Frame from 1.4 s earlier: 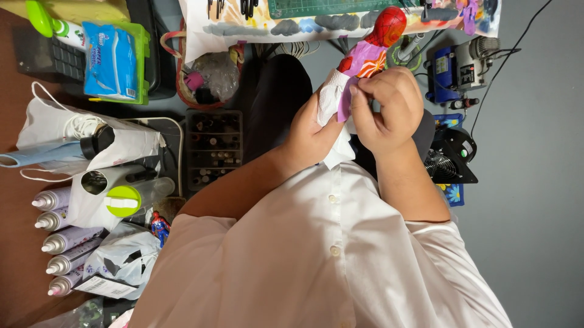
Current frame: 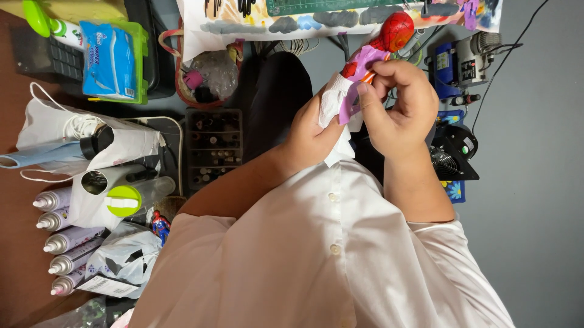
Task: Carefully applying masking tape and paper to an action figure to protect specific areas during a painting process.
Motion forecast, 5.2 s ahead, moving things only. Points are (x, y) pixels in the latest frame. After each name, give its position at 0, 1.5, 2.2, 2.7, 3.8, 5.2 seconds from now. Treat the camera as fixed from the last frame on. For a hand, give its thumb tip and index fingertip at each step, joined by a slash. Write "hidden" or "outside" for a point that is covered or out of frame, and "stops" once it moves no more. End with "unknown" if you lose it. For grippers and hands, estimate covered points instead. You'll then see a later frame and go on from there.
Spider-Man action figure masked with paper and tape: (354, 87) (361, 87) (355, 83) (356, 81) (346, 87) (338, 88)
left hand: (345, 111)/(344, 82) (346, 110)/(342, 75) (349, 101)/(344, 74) (345, 103)/(343, 71) (334, 73)/(333, 65) (329, 59)/(321, 47)
right hand: (361, 81)/(377, 67) (360, 80)/(421, 37) (352, 81)/(405, 34) (353, 80)/(396, 35) (346, 92)/(394, 33) (341, 95)/(389, 38)

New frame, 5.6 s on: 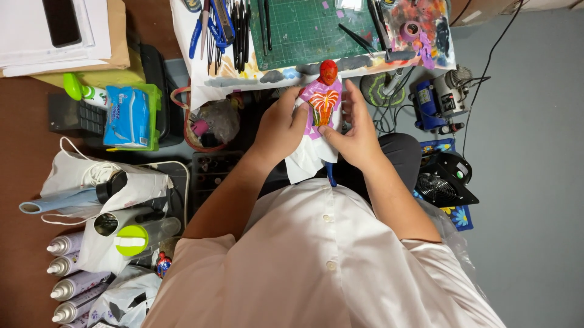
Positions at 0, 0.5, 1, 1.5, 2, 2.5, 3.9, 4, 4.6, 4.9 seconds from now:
Spider-Man action figure masked with paper and tape: (318, 126) (316, 122) (316, 104) (329, 130) (329, 126) (326, 99) (305, 28) stops
purple masking tape roll: (412, 30) (412, 30) (412, 30) (412, 30) (412, 30) (412, 30) (342, 104) (345, 115) (353, 106) (360, 125)
left hand: (306, 106)/(305, 92) (312, 103)/(308, 86) (305, 68)/(307, 73) (320, 119)/(314, 92) (315, 138)/(311, 110) (308, 156)/(306, 135) (340, 122)/(345, 92) (348, 126)/(352, 101) (340, 113)/(345, 117) (360, 135)/(358, 126)
right hand: (323, 130)/(351, 82) (318, 125)/(352, 80) (325, 99)/(350, 60) (348, 112)/(352, 89) (349, 108)/(351, 90) (347, 77)/(345, 69) (353, 110)/(349, 108) (355, 118)/(350, 116) (351, 130)/(353, 113) (364, 131)/(364, 129)

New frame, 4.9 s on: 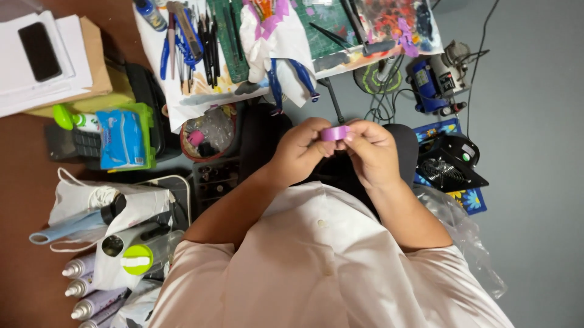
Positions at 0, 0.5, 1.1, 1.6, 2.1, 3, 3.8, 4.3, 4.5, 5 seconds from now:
purple masking tape roll: (335, 134) (308, 142) hidden hidden (225, 90) (193, 23) stops
strip of purple masking tape: hidden hidden (312, 143) (306, 151) (327, 153) (271, 84) (244, 12) (254, 15) (254, 16) (259, 18)
left hand: (338, 143)/(335, 134) (312, 133)/(297, 144) (295, 142)/(284, 139) (299, 148)/(286, 146) (230, 86)/(229, 102) (267, 76)/(269, 81) (237, 10)/(238, 17) (251, 10)/(250, 11) (253, 12)/(252, 14) (257, 19)/(256, 20)
right hand: (345, 136)/(345, 134) (345, 128)/(344, 128) (315, 146)/(314, 131) (303, 147)/(304, 142) (317, 192)/(315, 191) (293, 95)/(291, 52) (301, 40)/(302, 20) (269, 13)/outside (268, 18)/outside (268, 22)/(259, 0)

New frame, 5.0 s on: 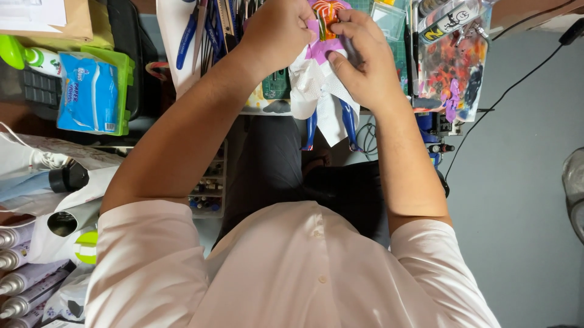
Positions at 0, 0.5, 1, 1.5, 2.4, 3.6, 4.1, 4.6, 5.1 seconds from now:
left hand: (313, 34)/(310, 35) (315, 36)/(308, 36) (308, 34)/(300, 40) (313, 34)/(306, 33) (312, 29)/(302, 35) (311, 24)/(301, 24) (305, 48)/(314, 46) (306, 53)/(318, 39) (311, 59)/(316, 32)
right hand: (333, 54)/(333, 29) (332, 53)/(332, 31) (329, 58)/(317, 42) (326, 64)/(315, 47) stops

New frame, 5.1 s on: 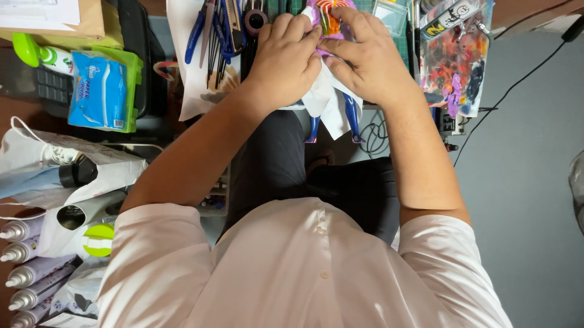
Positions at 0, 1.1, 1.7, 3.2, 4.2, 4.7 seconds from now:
left hand: (313, 53)/(318, 27) (317, 35)/(318, 25) (308, 29)/(314, 12) (311, 55)/(322, 46) (266, 142)/(277, 152) (306, 117)/(313, 103)
right hand: (328, 58)/(320, 43) (328, 59)/(325, 45) (329, 61)/(322, 44) (349, 59)/(338, 47) (385, 140)/(379, 143) (397, 122)/(390, 95)

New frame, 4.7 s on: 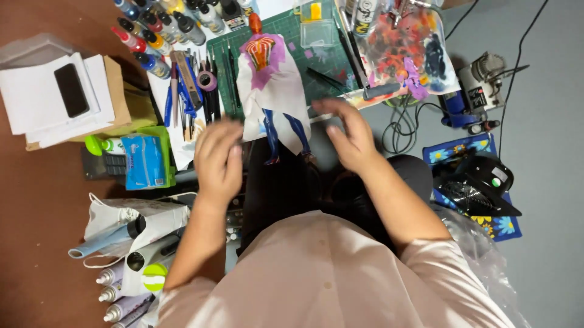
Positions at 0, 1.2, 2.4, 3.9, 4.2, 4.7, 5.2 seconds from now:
left hand: (237, 144)/(246, 130) (260, 91)/(262, 66) (239, 84)/(253, 68) (241, 78)/(253, 60) (240, 78)/(252, 60) (195, 101)/(202, 92) (216, 89)/(213, 91)
right hand: (328, 125)/(322, 101) (272, 87)/(270, 60) (270, 82)/(266, 54) (276, 67)/(273, 40) (276, 66)/(274, 38) (351, 157)/(349, 161) (352, 165)/(351, 163)

